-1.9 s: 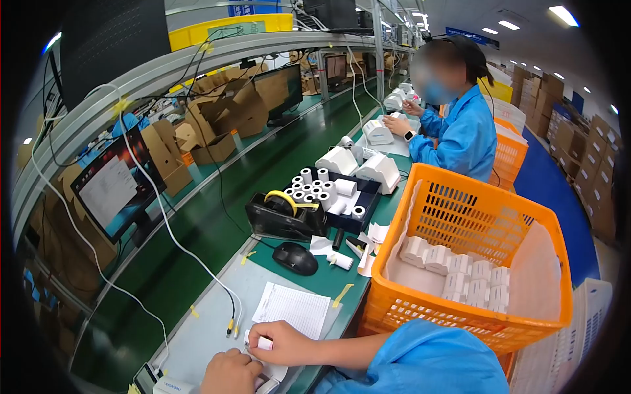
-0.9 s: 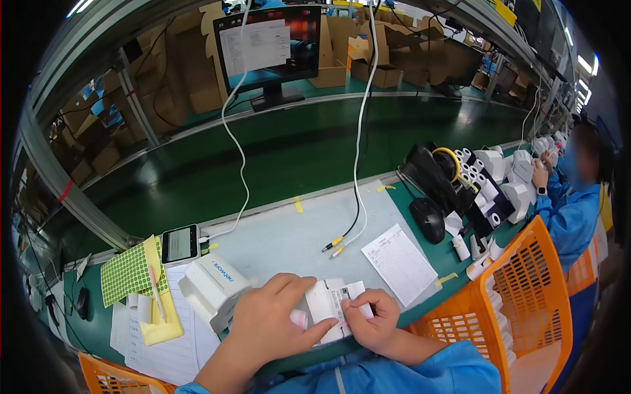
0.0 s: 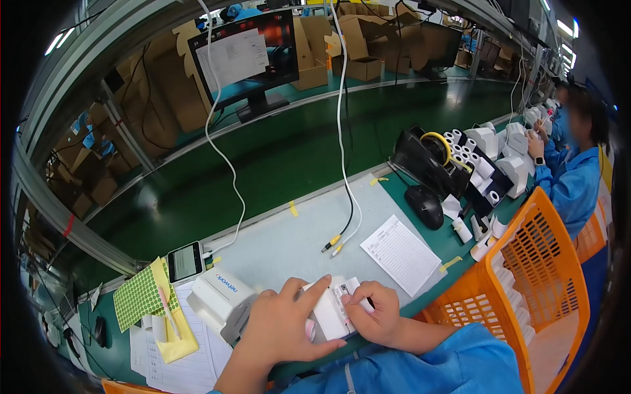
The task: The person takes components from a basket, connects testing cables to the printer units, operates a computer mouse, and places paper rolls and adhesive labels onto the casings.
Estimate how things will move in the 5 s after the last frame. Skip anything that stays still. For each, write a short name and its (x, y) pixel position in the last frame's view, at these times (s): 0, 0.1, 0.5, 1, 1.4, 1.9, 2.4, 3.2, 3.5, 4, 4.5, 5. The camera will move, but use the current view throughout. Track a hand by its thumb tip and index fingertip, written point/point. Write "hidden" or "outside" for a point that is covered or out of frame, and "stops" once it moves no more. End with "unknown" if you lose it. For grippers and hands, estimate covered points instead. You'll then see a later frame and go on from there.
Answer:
white mini printer: (333, 309) (333, 309) (345, 306) (359, 298) (371, 291) (373, 258) (374, 217) (293, 150) (308, 146) stops
white mini printer: (221, 301) (221, 301) (221, 301) (221, 301) (221, 301) (221, 301) (221, 301) (221, 301) (221, 301) (227, 301) (235, 304) (267, 291)
white test cable: (341, 148) (341, 148) (341, 148) (341, 148) (341, 148) (341, 148) (341, 148) (341, 148) (341, 148) (341, 148) (345, 134) (329, 147)
black power cable with yellow tape: (348, 192) (348, 192) (348, 192) (348, 192) (348, 192) (348, 192) (348, 192) (348, 192) (348, 192) (348, 192) (377, 176) (354, 181)
right hand: (344, 301)/(353, 300) (343, 304)/(353, 294) (345, 310)/(354, 276) (342, 312)/(342, 285) (353, 342)/(367, 314) unknown

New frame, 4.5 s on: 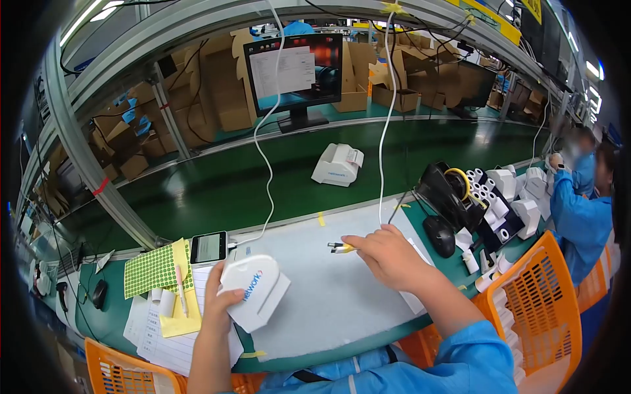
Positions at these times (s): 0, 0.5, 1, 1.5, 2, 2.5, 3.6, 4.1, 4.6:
white mini printer: (253, 292) (285, 287) (281, 306) (270, 298) (269, 287) (281, 275) (277, 284) (272, 292) (269, 292)
white test cable: (382, 158) (373, 165) (369, 155) (382, 149) (382, 149) (359, 145) stops
black power cable with yellow tape: (402, 199) (380, 202) (380, 202) (380, 202) (380, 202) (381, 193) (388, 198) (364, 200) (365, 201)
left hand: (237, 293)/(235, 261) (243, 279)/(271, 261) (248, 283)/(284, 268) (244, 286)/(282, 272) (251, 284)/(278, 274) (247, 277)/(275, 259) (247, 277)/(276, 267) (249, 284)/(277, 277) (246, 285)/(276, 275)
right hand: (364, 256)/(352, 251) (361, 288)/(349, 284) (320, 297)/(306, 300) (313, 310)/(313, 313) (301, 307)/(306, 308) (350, 270)/(345, 254) (325, 292)/(326, 286) (309, 312)/(314, 312) (306, 312)/(308, 312)

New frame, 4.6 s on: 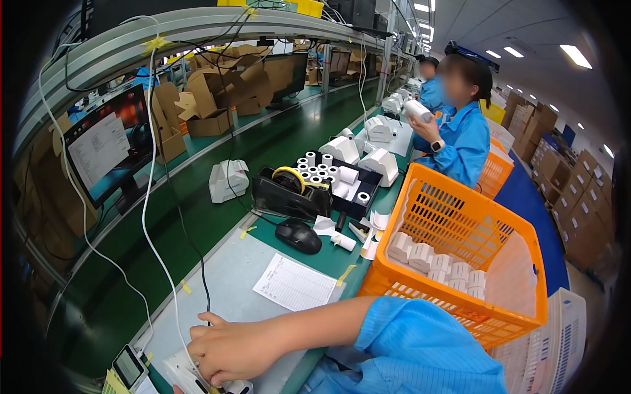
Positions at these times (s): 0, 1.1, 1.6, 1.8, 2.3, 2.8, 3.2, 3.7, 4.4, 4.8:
white mini printer: (195, 377) (214, 366) (241, 362) (211, 360) (186, 367) stops
white mini printer with yellow sticker: hidden (396, 207) (396, 207) (396, 207) (394, 214) (254, 361) (261, 355) (270, 341) (280, 315) (273, 331)
paper roll with pink stripe: hidden hidden hidden hidden hidden hidden hidden (248, 378) (275, 339) (274, 332)
white test cable: (145, 229) (158, 224) (243, 165) (178, 207) stops
black power cable with yellow tape: (201, 256) (216, 245) stops
left hand: (172, 385)/(187, 360) (217, 391)/(179, 359) (267, 391)/(203, 358) (240, 388)/(173, 360) outside/(153, 363) (271, 385)/(219, 342) (274, 379)/(228, 342) (277, 382)/(220, 339) (273, 337)/(250, 314) (262, 343)/(232, 319)
right hand: (221, 386)/(223, 383) (232, 350)/(233, 352) (255, 255)/(250, 255) (310, 271)/(320, 239) (379, 248)/(422, 200) (288, 373)/(249, 336) (299, 367)/(260, 342) (307, 339)/(268, 307) (296, 351)/(296, 337) (295, 345)/(286, 337)

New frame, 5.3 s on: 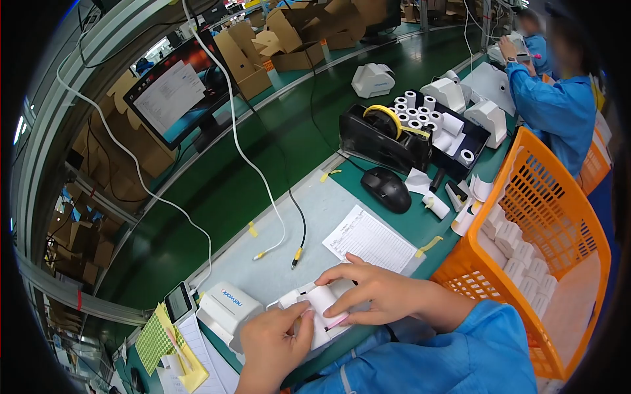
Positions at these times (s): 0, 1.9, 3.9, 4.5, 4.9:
white mini printer with yellow sticker: (314, 313) (316, 304) (252, 316) (216, 302) (236, 328)
white test cable: (239, 148) (239, 148) (225, 154) (240, 107) (240, 107)
black power cable with yellow tape: (289, 190) (289, 190) (289, 190) (287, 190) (300, 179)
left hand: (311, 315)/(305, 307) (312, 321)/(305, 305) (229, 329)/(251, 301) (193, 351)/(207, 310) (193, 345)/(213, 308)
right hand: (345, 324)/(330, 321) (337, 344)/(304, 287) (278, 350)/(271, 335) (304, 262)/(296, 259) (297, 311)/(288, 303)

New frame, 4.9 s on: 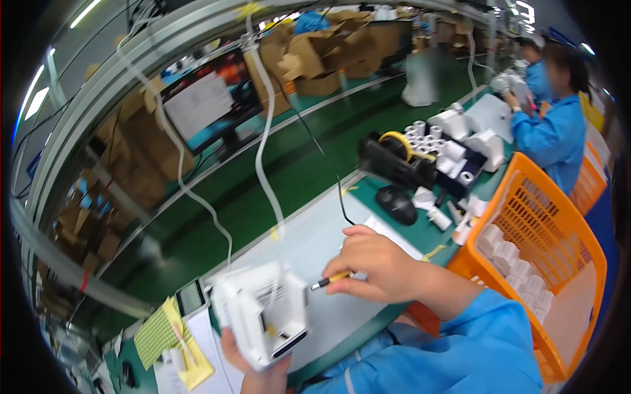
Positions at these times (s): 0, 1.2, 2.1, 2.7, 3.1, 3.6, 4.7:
white mini printer with yellow sticker: (262, 313) (281, 315) (339, 277) stops
black power cable with yellow tape: (338, 180) (336, 192) (323, 180) stops
left hand: (217, 327)/(241, 293) (248, 321)/(271, 299) (346, 309)/(298, 265) (345, 311)/(298, 266) (343, 311)/(299, 266) (347, 312)/(301, 267) (349, 309)/(302, 268)
right hand: (332, 284)/(324, 277) (330, 322)/(332, 314) (388, 207)/(390, 188) (387, 213)/(387, 190) stops

